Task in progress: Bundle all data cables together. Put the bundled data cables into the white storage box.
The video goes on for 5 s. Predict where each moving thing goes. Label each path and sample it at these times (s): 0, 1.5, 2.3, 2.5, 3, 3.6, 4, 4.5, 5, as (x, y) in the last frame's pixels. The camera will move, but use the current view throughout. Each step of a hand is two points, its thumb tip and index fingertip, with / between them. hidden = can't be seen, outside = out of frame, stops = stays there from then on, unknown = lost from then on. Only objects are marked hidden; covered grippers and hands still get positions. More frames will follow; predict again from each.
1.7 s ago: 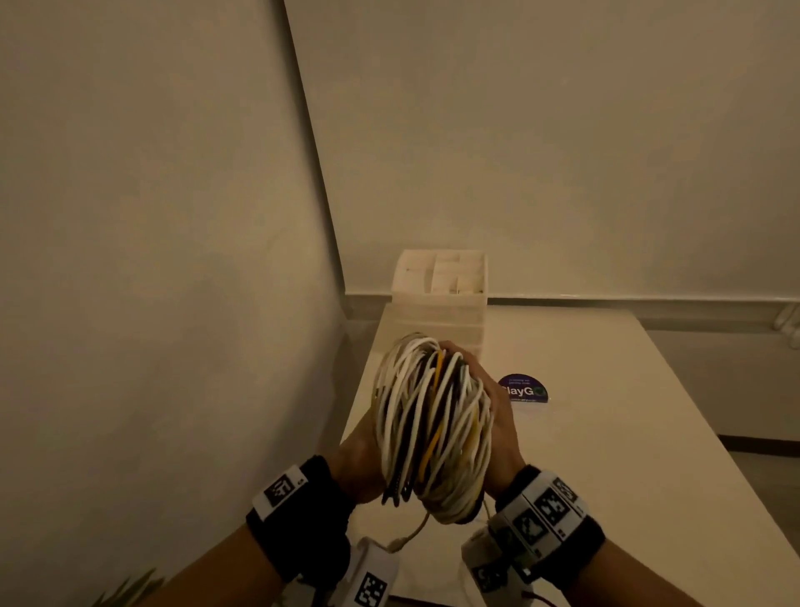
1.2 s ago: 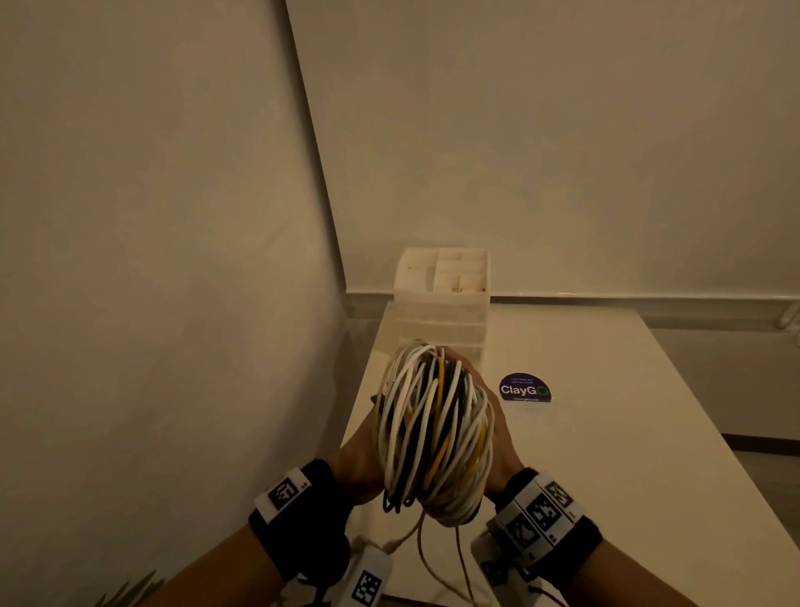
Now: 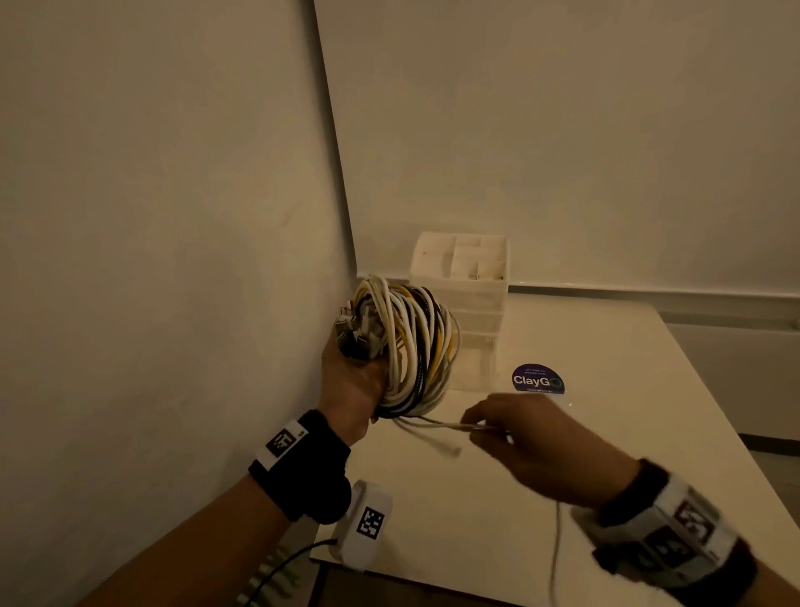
coiled bundle of data cables: (400, 348) (417, 420) (398, 376) (406, 388) (423, 417) (458, 387) (448, 335) stops
left hand: (383, 322)/(387, 315) (386, 467)/(434, 436) (406, 381)/(423, 372) (408, 390)/(419, 383) (433, 423)/(434, 416) (465, 405)/(445, 387) (451, 337)/(447, 334) (449, 341)/(454, 349) (445, 338)/(451, 341)
right hand: (470, 430)/(454, 425) (462, 371)/(445, 351) (401, 491)/(441, 400) (392, 489)/(441, 392) (469, 401)/(456, 412) (468, 395)/(472, 391) (458, 344)/(454, 341) (450, 347)/(449, 355) (454, 330)/(446, 344)

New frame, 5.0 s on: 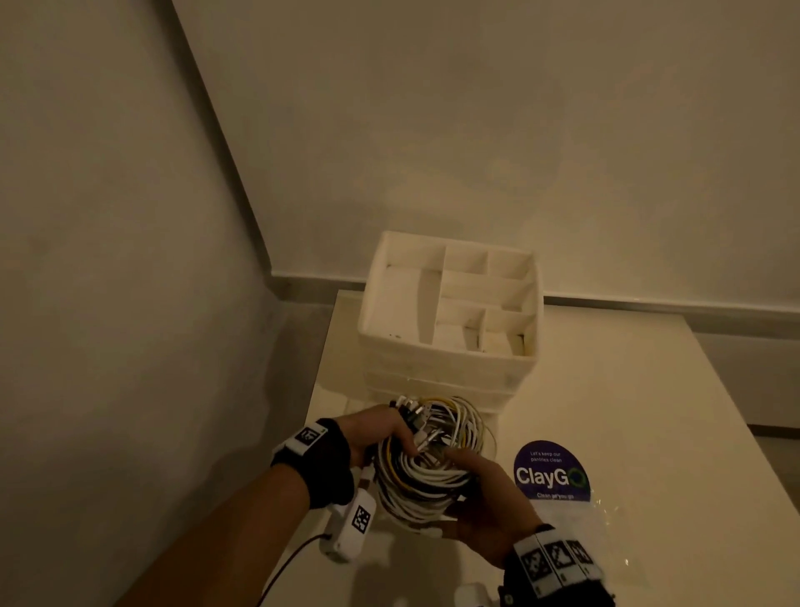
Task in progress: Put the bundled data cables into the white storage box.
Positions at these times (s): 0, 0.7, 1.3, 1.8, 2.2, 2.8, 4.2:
coiled bundle of data cables: (429, 458) (447, 458) (442, 473) (427, 469) (434, 461) (438, 447) (429, 441)
left hand: (416, 455)/(426, 448) (441, 460)/(449, 438) (433, 470)/(452, 460) (436, 473)/(417, 452) (435, 448)/(404, 415) (404, 406)/(389, 396) (438, 448)/(432, 411)
right hand: (435, 458)/(418, 465) (434, 469)/(461, 436) (450, 452)/(442, 443) (432, 459)/(434, 464) (433, 445)/(445, 462) (441, 438)/(457, 456) (439, 501)/(432, 458)

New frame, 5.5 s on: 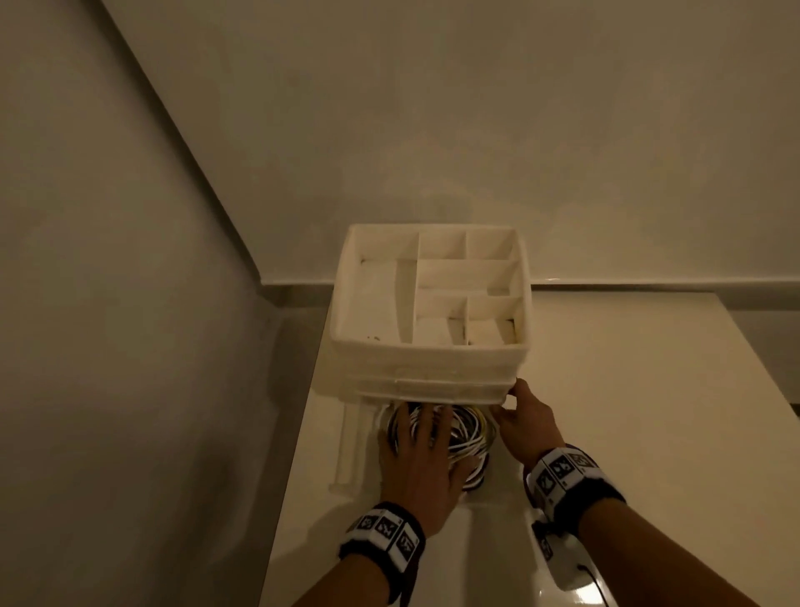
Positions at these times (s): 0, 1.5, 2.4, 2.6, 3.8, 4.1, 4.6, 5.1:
coiled bundle of data cables: (440, 441) (441, 425) (439, 413) (442, 417) (439, 403) (440, 400) stops
translucent plastic drawer: (419, 451) (438, 434) (430, 430) (436, 429) (435, 410) stops
left hand: (474, 457)/(451, 414) (379, 393)/(368, 382) (424, 400)/(372, 385) (422, 399)/(369, 386) (384, 415)/(362, 373) (417, 410)/(372, 367) (438, 393)/(362, 380) (427, 391)/(362, 376)
right hand: (492, 404)/(498, 386) (498, 406)/(501, 386) (422, 413)/(513, 389) (442, 427)/(509, 382) (481, 420)/(503, 368) (461, 402)/(488, 366) (458, 392)/(505, 371) (473, 395)/(502, 371)

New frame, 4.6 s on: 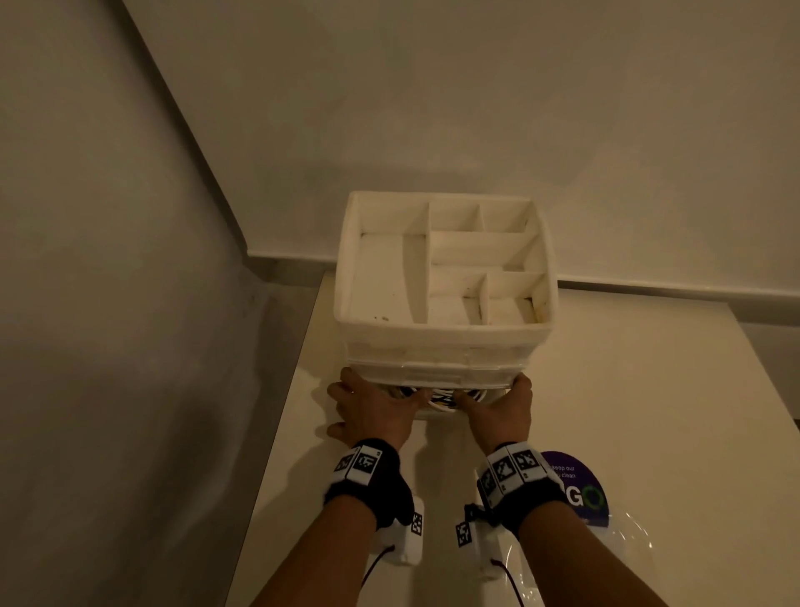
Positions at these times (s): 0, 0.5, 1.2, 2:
left hand: (436, 392)/(354, 372) (424, 390)/(354, 368) (379, 392)/(363, 366) (377, 387)/(358, 370)
right hand: (457, 392)/(507, 373) (473, 397)/(505, 372) stops

